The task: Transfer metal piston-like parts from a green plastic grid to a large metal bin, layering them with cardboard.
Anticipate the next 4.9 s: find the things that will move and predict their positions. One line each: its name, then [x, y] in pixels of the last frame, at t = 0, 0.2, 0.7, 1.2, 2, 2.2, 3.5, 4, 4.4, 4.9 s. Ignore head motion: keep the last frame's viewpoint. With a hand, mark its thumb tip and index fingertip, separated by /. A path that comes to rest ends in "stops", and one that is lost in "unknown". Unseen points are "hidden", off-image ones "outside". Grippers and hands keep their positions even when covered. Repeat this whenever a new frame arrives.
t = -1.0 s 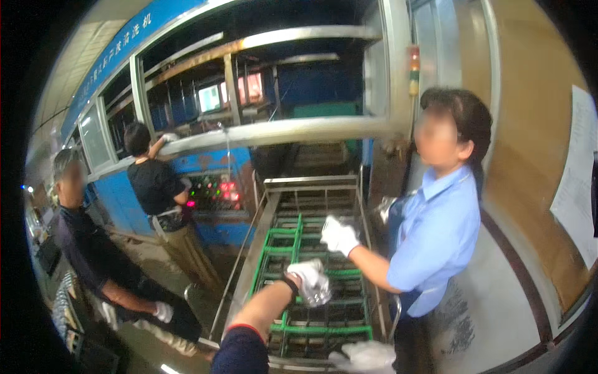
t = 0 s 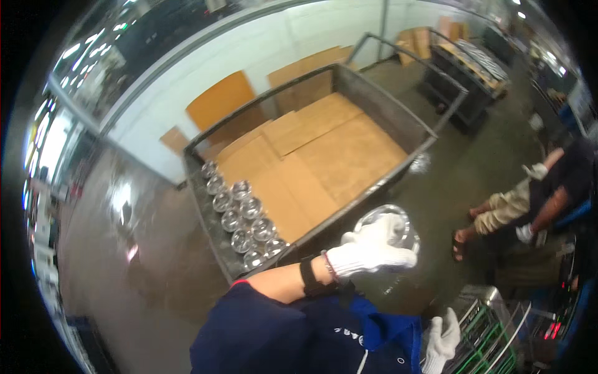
shiny metal piston: [388, 234] [288, 211] [223, 174] [238, 179] stops
left hand: [412, 260]/[406, 235] [315, 219]/[306, 212] [233, 176]/[228, 169] [247, 184]/[244, 177] [323, 246]/[324, 245] [314, 277]/[316, 274] [350, 287]/[349, 281] [331, 258]/[324, 227] [331, 263]/[321, 241] [327, 261]/[323, 237]
right hand: [438, 320]/[451, 310] [399, 292]/[409, 284] [313, 219]/[323, 216] [318, 224]/[330, 230] [325, 218]/[332, 218] [357, 220]/[368, 210] [380, 326]/[378, 328] [369, 337]/[368, 340] [372, 337]/[372, 342] [367, 341]/[366, 344]

